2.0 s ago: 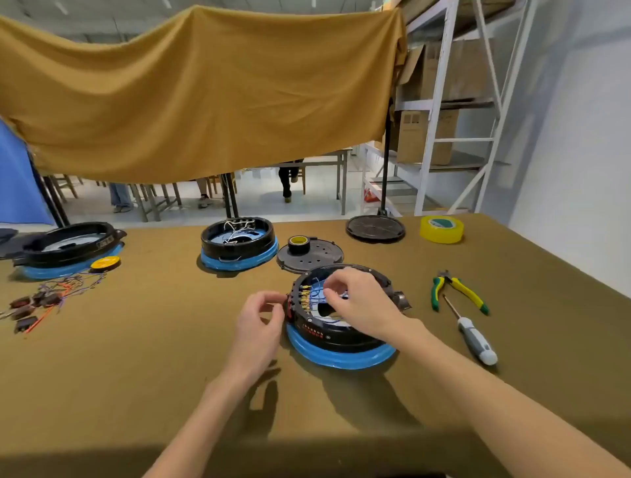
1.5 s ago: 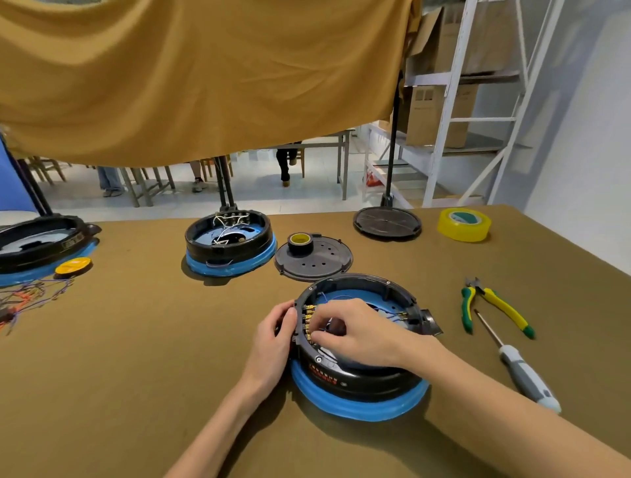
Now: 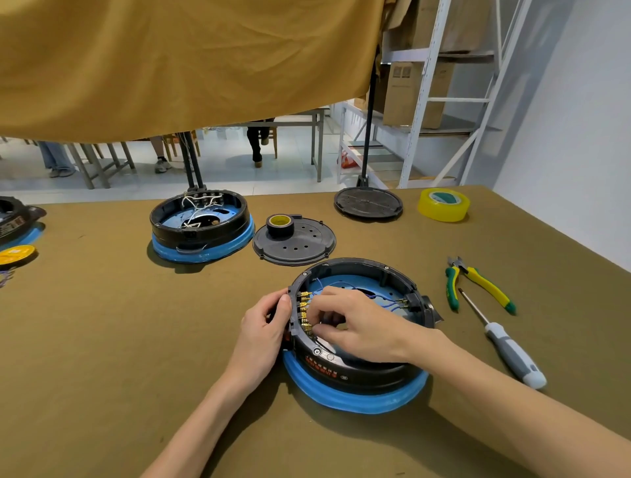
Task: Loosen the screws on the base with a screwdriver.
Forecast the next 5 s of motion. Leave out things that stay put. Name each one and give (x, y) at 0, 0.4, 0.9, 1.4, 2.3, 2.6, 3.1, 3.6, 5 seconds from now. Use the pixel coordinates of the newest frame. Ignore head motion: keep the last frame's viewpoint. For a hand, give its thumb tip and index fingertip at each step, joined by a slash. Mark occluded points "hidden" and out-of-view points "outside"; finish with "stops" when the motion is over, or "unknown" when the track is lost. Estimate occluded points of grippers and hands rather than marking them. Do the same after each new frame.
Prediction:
round black and blue base with blue wires: (357, 333) (356, 328) (356, 325) (357, 325) (356, 325) (357, 325) (357, 325) (379, 331) (384, 335)
left hand: (288, 294)/(293, 283) (295, 295)/(291, 275) (290, 291)/(285, 268) (291, 292)/(287, 270) (291, 293)/(286, 270) (291, 293)/(285, 271) (291, 287)/(293, 267) (315, 280)/(317, 263) (324, 281)/(328, 264)
right hand: (314, 325)/(314, 328) (308, 315)/(308, 317) (306, 303)/(306, 307) (312, 302)/(313, 308) (313, 286)/(312, 288) (310, 293)/(306, 293) (310, 278)/(311, 283) (335, 281)/(332, 289) (345, 283)/(346, 295)

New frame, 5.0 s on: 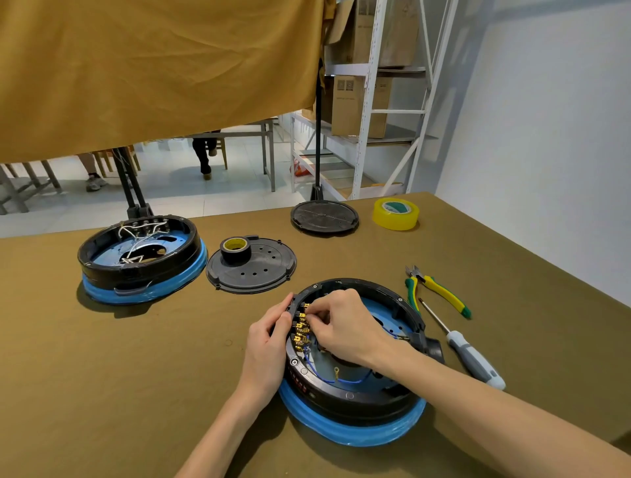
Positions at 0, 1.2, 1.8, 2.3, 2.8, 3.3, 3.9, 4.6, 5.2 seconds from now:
grey-handled screwdriver: (466, 351) (466, 351) (466, 351) (466, 351) (466, 351) (466, 351) (466, 351) (406, 308) (377, 263)
blue wire with brass terminals: hidden hidden (329, 328) (368, 300) (448, 271) (447, 303) (506, 308) stops
left hand: (287, 311)/(290, 291) (287, 311)/(290, 291) (287, 311)/(289, 290) (302, 320)/(293, 293) (299, 314)/(295, 288) (299, 313)/(294, 287) (298, 313)/(294, 287) (290, 310)/(290, 286) (333, 309)/(339, 297)
right hand: (310, 311)/(312, 322) (312, 311)/(313, 327) (326, 301)/(320, 314) (375, 283)/(373, 283) (467, 260)/(460, 257) (455, 292)/(455, 296) (463, 306)/(466, 309) (388, 316)/(379, 279) (349, 253)/(349, 251)

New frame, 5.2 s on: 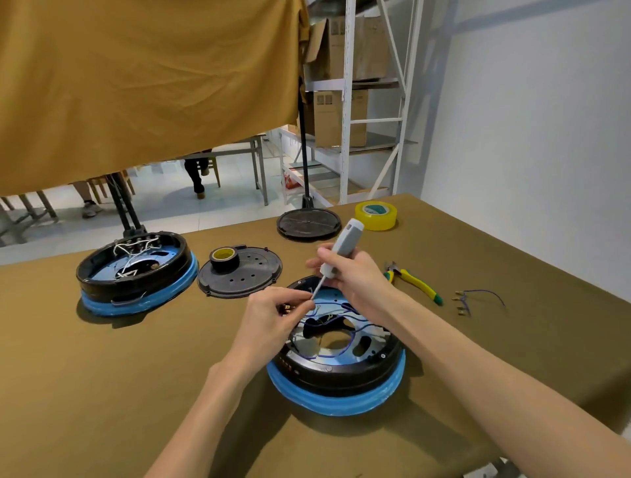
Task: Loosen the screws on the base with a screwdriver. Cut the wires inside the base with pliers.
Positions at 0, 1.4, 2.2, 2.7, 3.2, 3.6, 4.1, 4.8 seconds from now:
grey-handled screwdriver: (338, 254) (295, 249) (337, 235) (408, 291) (401, 295) stops
yellow and green pliers: (407, 279) (407, 279) (407, 279) (407, 279) (407, 279) (407, 279) (407, 279) (385, 268)
left hand: (309, 302)/(313, 290) (273, 312)/(275, 288) (271, 310)/(277, 291) (270, 310)/(279, 291) (269, 311)/(277, 292) (267, 312)/(275, 294) (267, 313)/(275, 295) (281, 307)/(279, 289)
right hand: (319, 250)/(320, 249) (282, 235)/(287, 240) (332, 227)/(333, 231) (391, 293)/(400, 283) (331, 281)/(331, 284) (283, 331)/(286, 332) (283, 332)/(284, 332) (383, 272)/(395, 267)

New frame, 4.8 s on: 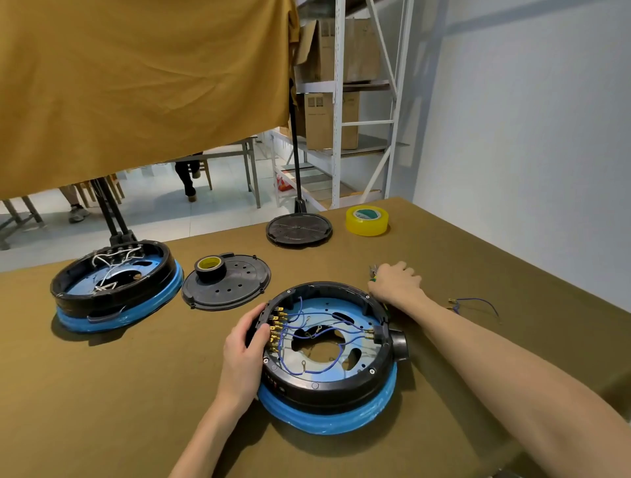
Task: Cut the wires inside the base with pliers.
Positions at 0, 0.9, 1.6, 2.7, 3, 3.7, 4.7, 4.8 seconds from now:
yellow and green pliers: (377, 276) (298, 352) (291, 344) (293, 358) (294, 357) (297, 351) (305, 340) (304, 339)
left hand: (267, 321)/(265, 301) (258, 324)/(261, 304) stops
right hand: (374, 280)/(387, 274) (298, 354)/(306, 335) (289, 357)/(305, 336) (287, 358)/(297, 338) (289, 358)/(294, 334) (287, 355)/(294, 328) (303, 359)/(287, 326) (303, 359)/(287, 326)

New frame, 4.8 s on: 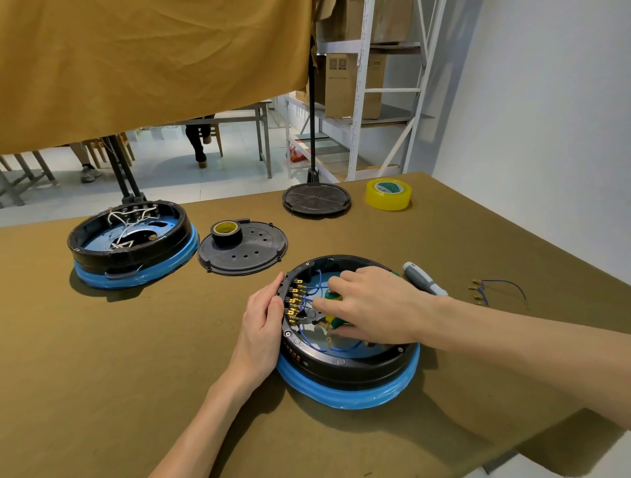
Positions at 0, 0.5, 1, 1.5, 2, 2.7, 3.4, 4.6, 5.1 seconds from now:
left hand: (275, 294)/(279, 272) (275, 294)/(278, 272) (275, 293)/(280, 272) (275, 292)/(278, 271) (278, 292)/(279, 271) (276, 293)/(278, 272) (277, 293)/(279, 271) (308, 262)/(308, 282) (267, 279)/(282, 271)
right hand: (325, 330)/(309, 296) (318, 328)/(315, 298) (316, 328)/(317, 298) (327, 320)/(327, 308) (327, 331)/(325, 302) (311, 327)/(319, 294) (309, 323)/(319, 292) (303, 307)/(311, 297) (337, 329)/(343, 292)

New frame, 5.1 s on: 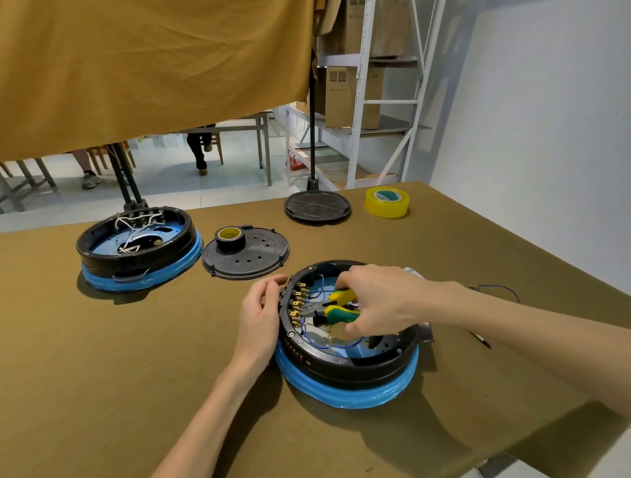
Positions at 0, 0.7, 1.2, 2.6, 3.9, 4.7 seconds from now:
yellow and green pliers: (337, 307) (324, 309) (327, 312) (331, 317) (347, 305) (325, 305)
left hand: (272, 282)/(286, 275) (283, 293)/(288, 277) stops
right hand: (339, 330)/(345, 295) (332, 317)/(339, 289) (335, 320)/(346, 299) (330, 327)/(338, 300) (347, 322)/(349, 286) (329, 314)/(328, 281)

